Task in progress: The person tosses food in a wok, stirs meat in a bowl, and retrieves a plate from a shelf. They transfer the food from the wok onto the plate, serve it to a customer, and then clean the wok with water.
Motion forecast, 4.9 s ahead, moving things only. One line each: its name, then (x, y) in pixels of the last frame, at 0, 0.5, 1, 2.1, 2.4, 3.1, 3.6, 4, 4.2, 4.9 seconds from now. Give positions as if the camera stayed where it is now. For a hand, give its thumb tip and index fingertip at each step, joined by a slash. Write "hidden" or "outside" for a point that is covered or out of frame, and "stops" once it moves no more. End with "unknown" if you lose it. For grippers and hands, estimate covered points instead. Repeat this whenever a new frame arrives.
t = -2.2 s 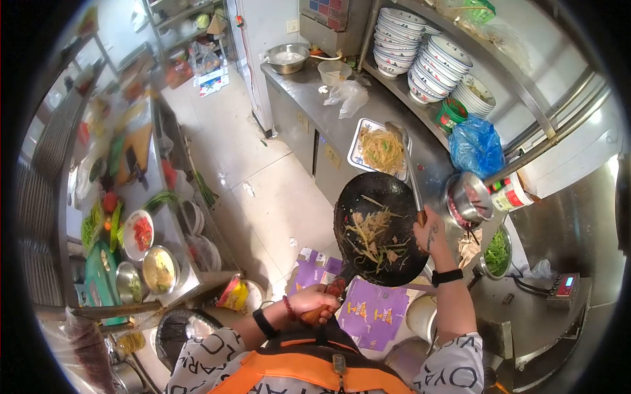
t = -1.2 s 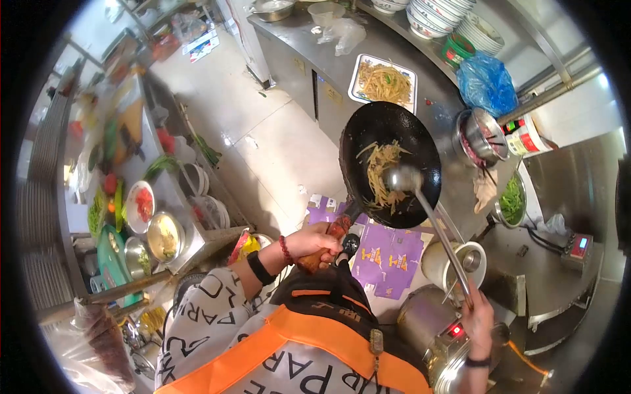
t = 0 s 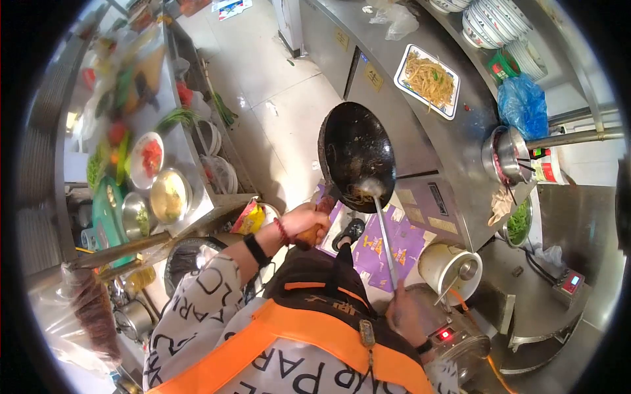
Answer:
black wok with wooden handle: (357, 158) (360, 178) (380, 151) (366, 173) (367, 176) (362, 193) (367, 184) (414, 229) (434, 306) outside
long steel ladle with wooden grip: (382, 227) (375, 213) (458, 127) (374, 209) (399, 221) (397, 210) (458, 124) (436, 260) (411, 323) outside
left hand: (329, 224)/(325, 226) (340, 224)/(334, 227) (334, 240)/(331, 237) (328, 242)/(324, 242) (330, 243)/(326, 243) (336, 239)/(331, 241) (330, 258)/(328, 255) (351, 293)/(351, 289) (365, 346)/(370, 340) outside
right hand: (395, 304)/(404, 280) (402, 296)/(394, 282) (473, 212)/(467, 203) (405, 291)/(411, 269) (421, 292)/(417, 283) (444, 304)/(431, 288) (458, 202)/(475, 186) (409, 349)/(419, 333) (369, 384)/(374, 373) outside

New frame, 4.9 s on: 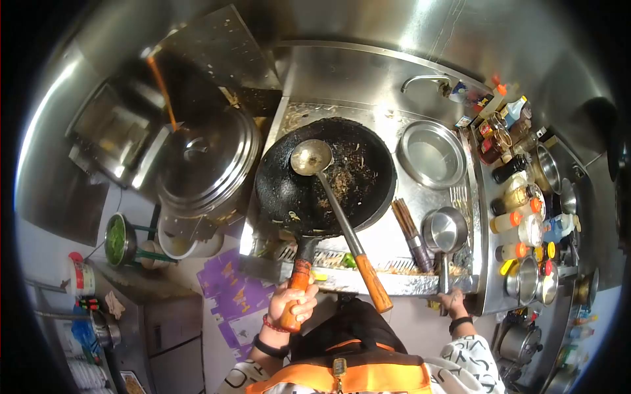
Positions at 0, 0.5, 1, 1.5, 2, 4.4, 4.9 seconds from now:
black wok with wooden handle: (325, 178) (340, 169) (337, 167) (337, 167) (337, 167) hidden hidden
steel water scoop with long handle: (445, 231) (462, 147) (437, 150) (423, 148) (367, 170) hidden hidden
left hand: (297, 294)/(310, 282) (333, 259)/(338, 252) (337, 287)/(329, 282) (323, 284)/(314, 274) (275, 299)/(267, 291) (202, 385)/(202, 385) outside
right hand: (445, 294)/(451, 290) (463, 206)/(470, 198) (449, 201)/(447, 201) (462, 234)/(452, 222) (404, 250)/(402, 244) (129, 274)/(122, 260) (135, 379)/(125, 373)

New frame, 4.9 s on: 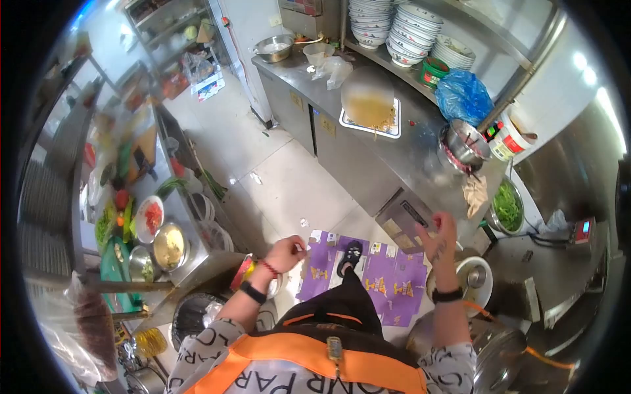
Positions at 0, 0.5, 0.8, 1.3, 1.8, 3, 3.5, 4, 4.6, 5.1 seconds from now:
square white plate with blue trim: (371, 113) (371, 110) (370, 113) (370, 116) (366, 95) (244, 98) (184, 76) (170, 69) (168, 59) (146, 72)
left hand: (306, 254)/(303, 250) (301, 192)/(296, 193) (302, 175)/(297, 177) (325, 107)/(324, 105) (345, 107)/(347, 102) (232, 120)/(232, 115) (181, 88)/(180, 88) (168, 78)/(166, 78) (167, 64)/(166, 65) (151, 72)/(148, 76)
right hand: (420, 227)/(436, 217) (374, 133)/(383, 130) (392, 127)/(399, 122) (382, 96)/(376, 93) (413, 133)/(411, 129) (279, 92)/(275, 88) (221, 63)/(220, 64) (198, 67)/(197, 69) (220, 68)/(224, 68) (197, 51)/(198, 51)

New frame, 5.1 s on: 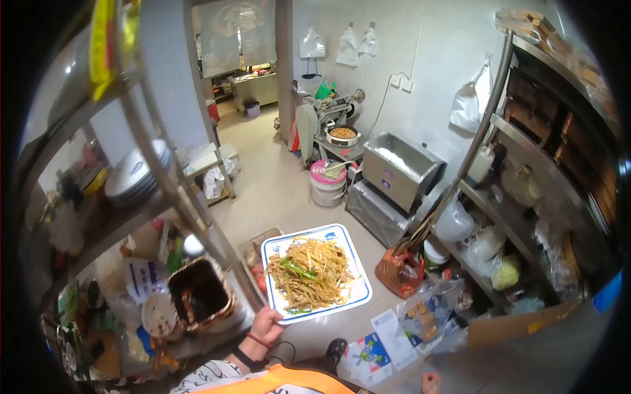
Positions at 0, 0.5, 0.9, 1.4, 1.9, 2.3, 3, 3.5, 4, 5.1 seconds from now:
square white plate with blue trim: (314, 273) (290, 198) (279, 161) (247, 136) (234, 117) (226, 104) (230, 102) (228, 102) (228, 103) hidden
split door curtain with printed characters: (239, 35) (239, 35) (239, 35) (239, 35) (239, 35) (239, 35) (234, 63) (275, 57) (279, 64) hidden

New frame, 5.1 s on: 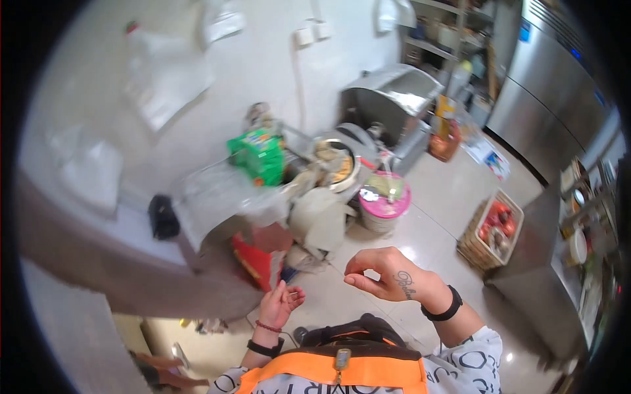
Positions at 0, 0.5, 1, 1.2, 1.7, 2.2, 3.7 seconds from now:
left hand: (272, 288)/(278, 299) (427, 229)/(432, 237) (475, 133)/(475, 135) (482, 107)/(484, 109) (507, 95)/(508, 96) (555, 118)/(555, 120) unknown
right hand: (331, 287)/(336, 282) (489, 184)/(489, 180) (540, 178)/(540, 178) (538, 142)/(539, 142) (548, 117)/(548, 116) (568, 129)/(568, 129) unknown

